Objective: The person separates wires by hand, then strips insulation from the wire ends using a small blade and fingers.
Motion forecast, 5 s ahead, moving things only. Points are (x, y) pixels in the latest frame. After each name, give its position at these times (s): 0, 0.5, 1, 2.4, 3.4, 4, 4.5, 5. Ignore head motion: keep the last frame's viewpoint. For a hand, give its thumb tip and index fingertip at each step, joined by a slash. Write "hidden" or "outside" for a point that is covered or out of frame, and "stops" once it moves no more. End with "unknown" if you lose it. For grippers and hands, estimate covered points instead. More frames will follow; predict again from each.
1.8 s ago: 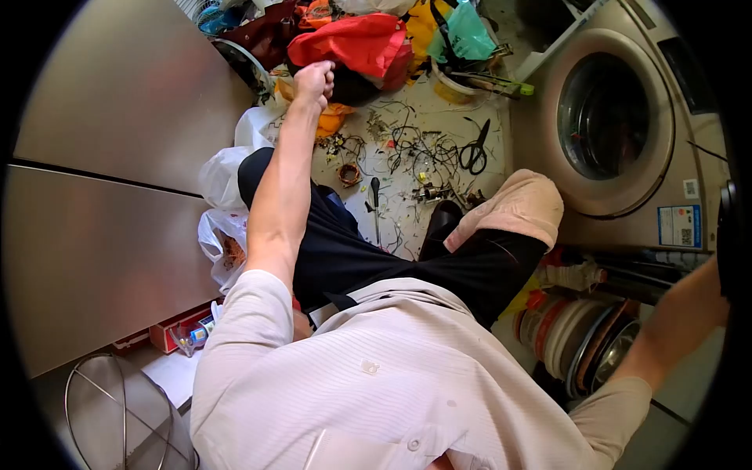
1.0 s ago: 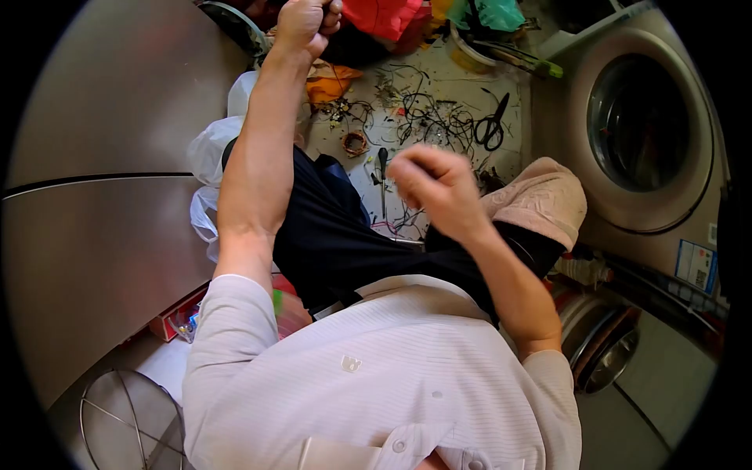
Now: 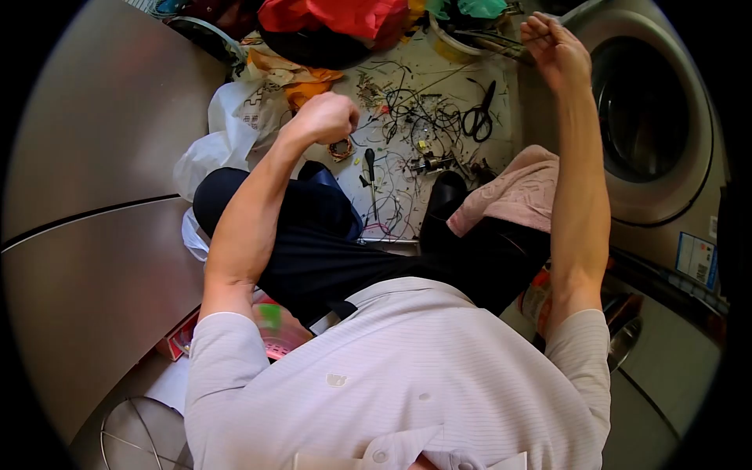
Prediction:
thin dark wire: (441, 80) (446, 66) (421, 74) (450, 83) (428, 89) (515, 159) (555, 185) (552, 185)
small metal utility knife: hidden hidden hidden hidden (481, 159) (610, 105) (564, 200) (559, 200)
left hand: (345, 125)/(352, 126) (431, 92)/(432, 97) (427, 80)/(433, 87) (423, 86)/(425, 96) (423, 84)/(430, 90) (511, 147)/(511, 156) (550, 194)/(542, 202) (541, 188)/(532, 190)
right hand: (553, 23)/(532, 16) (449, 78)/(434, 86) (418, 109)/(418, 116) (511, 50)/(509, 57) (457, 153)/(460, 155) (612, 118)/(602, 109) (563, 210)/(572, 197) (560, 212)/(566, 200)

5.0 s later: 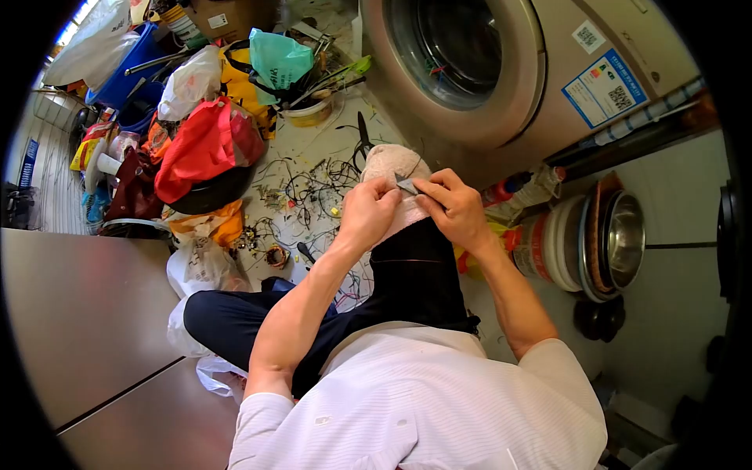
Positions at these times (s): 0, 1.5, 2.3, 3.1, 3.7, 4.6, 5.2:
thin dark wire: (405, 180) (399, 182) (356, 196) (300, 204) (302, 203) stops
small metal utility knife: (414, 189) (411, 193) (381, 188) (317, 191) (322, 183) (328, 183) (330, 184)
left hand: (395, 192)/(393, 198) (383, 193)/(385, 205) (347, 195)/(353, 203) (292, 206)/(297, 205) (295, 206)/(293, 200) (300, 208)/(307, 210) (302, 210)/(308, 210)
right hand: (423, 198)/(420, 184) (419, 203)/(417, 187) (369, 191)/(372, 180) (303, 209)/(307, 208) (308, 204)/(310, 202) stops

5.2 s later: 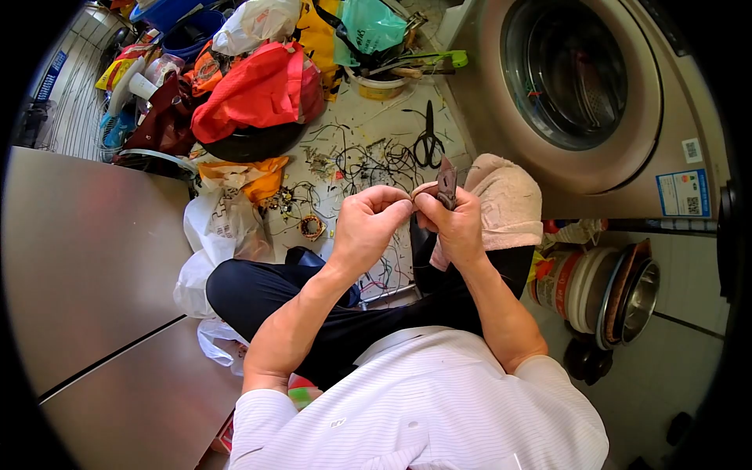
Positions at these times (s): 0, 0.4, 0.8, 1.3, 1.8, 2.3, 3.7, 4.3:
thin dark wire: (412, 200) (412, 196) (404, 196) (400, 188) (404, 191) (404, 186) (400, 180) (402, 189)
small metal utility knife: (447, 184) (442, 184) (425, 186) (436, 179) (431, 180) (430, 166) (437, 160) (434, 166)
left hand: (408, 203)/(411, 203) (407, 199)/(411, 200) (397, 197)/(399, 199) (385, 181)/(390, 183) (399, 193)/(400, 192) (400, 196)/(401, 193) (390, 190)/(392, 187) (398, 194)/(400, 186)
right hand: (420, 197)/(414, 198) (418, 193)/(414, 194) (410, 200)/(408, 203) (422, 183)/(411, 185) (411, 191)/(410, 195) (412, 183)/(411, 188) (411, 174)/(408, 177) (413, 184)/(407, 180)

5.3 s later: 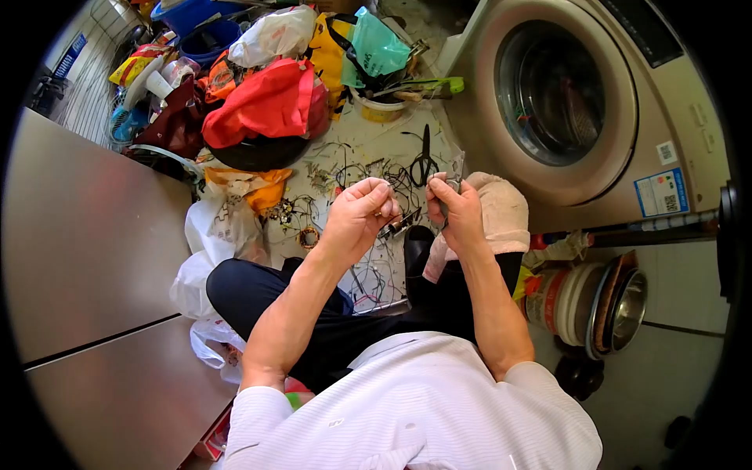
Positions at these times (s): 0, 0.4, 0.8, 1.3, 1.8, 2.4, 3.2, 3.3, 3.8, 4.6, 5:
thin dark wire: (407, 186) (399, 187) (396, 190) (395, 194) (399, 203) (401, 193) (388, 203) (389, 204) (396, 209) (381, 190) (380, 194)
small metal utility knife: (454, 179) (440, 180) (424, 187) (417, 195) (420, 185) (452, 177) (409, 199) (408, 201) (408, 205) (480, 162) (430, 185)
left hand: (384, 184)/(388, 193) (380, 182)/(386, 190) (387, 189)/(393, 195) (394, 196)/(398, 203) (395, 204)/(396, 207) (386, 202)/(389, 207) (385, 204)/(388, 205) (388, 204)/(390, 206) (394, 213)/(397, 215) (363, 194)/(369, 197) (368, 197)/(372, 199)
right hand: (436, 179)/(435, 181) (422, 188)/(422, 194) (405, 197)/(407, 189) (403, 197)/(404, 188) (406, 203)/(405, 206) (437, 186)/(431, 180) (396, 208)/(397, 200) (397, 209)/(399, 202) (403, 210)/(410, 208) (462, 165)/(460, 168) (418, 181)/(419, 164)

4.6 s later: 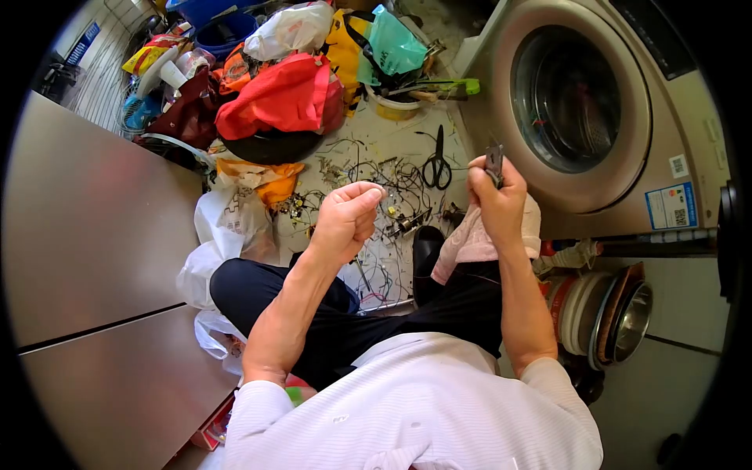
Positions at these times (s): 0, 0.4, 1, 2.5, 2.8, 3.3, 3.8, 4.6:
thin dark wire: (394, 189) (393, 193) (409, 192) (404, 204) (401, 202) (403, 203) (411, 213) (402, 207)
small metal utility knife: (495, 166) (444, 187) (450, 181) (432, 200) (430, 183) (427, 201) (427, 207) (417, 203)
left hand: (376, 191)/(382, 195) (381, 195)/(385, 197) (391, 200)/(398, 197) (396, 203)/(399, 204) (391, 200)/(395, 203) (399, 204)/(401, 209) (408, 212)/(409, 216) (399, 209)/(402, 211)
right hand: (476, 168)/(474, 170) (432, 181)/(434, 165) (428, 189)/(428, 193) (416, 208)/(420, 203) (411, 203)/(411, 209) (411, 209)/(412, 202) (421, 210)/(425, 203) (410, 212)/(415, 203)

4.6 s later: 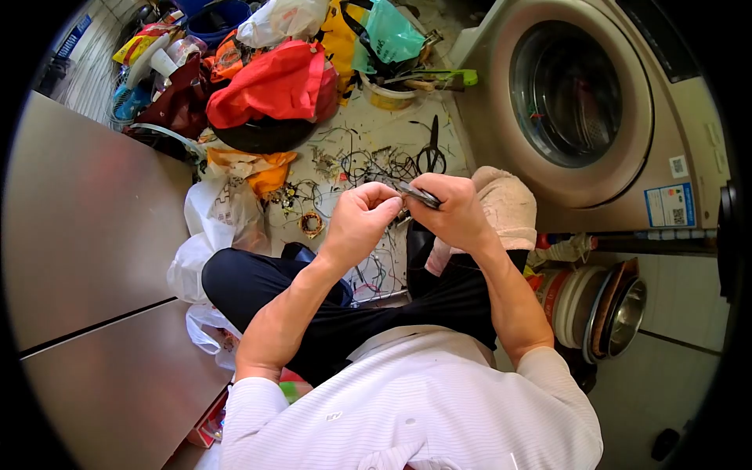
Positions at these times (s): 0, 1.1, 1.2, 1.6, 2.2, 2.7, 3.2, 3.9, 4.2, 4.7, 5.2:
thin dark wire: (402, 197) (400, 195) (402, 198) (386, 183) (392, 190) (391, 191) (402, 204) (405, 193) (408, 199) (502, 198) (496, 202)
small metal utility knife: (417, 194) (414, 192) (411, 191) (499, 155) (419, 180) (412, 187) (421, 191) (433, 193) (435, 195) (546, 196) (510, 216)
left hand: (398, 199)/(402, 201) (393, 197)/(396, 200) (395, 199)/(398, 202) (378, 187)/(379, 191) (385, 189)/(386, 194) (388, 195)/(392, 197) (396, 203)/(397, 205) (396, 195)/(400, 199) (400, 202)/(404, 202) (491, 203)/(490, 206) (486, 209)/(483, 208)
right hand: (410, 202)/(415, 194) (410, 198)/(413, 193) (410, 198)/(412, 192) (474, 152)/(473, 156) (400, 195)/(397, 189) (402, 191)/(402, 186) (413, 200)/(416, 194) (420, 194)/(418, 181) (423, 202)/(423, 196) (542, 206)/(542, 193) (515, 229)/(520, 210)

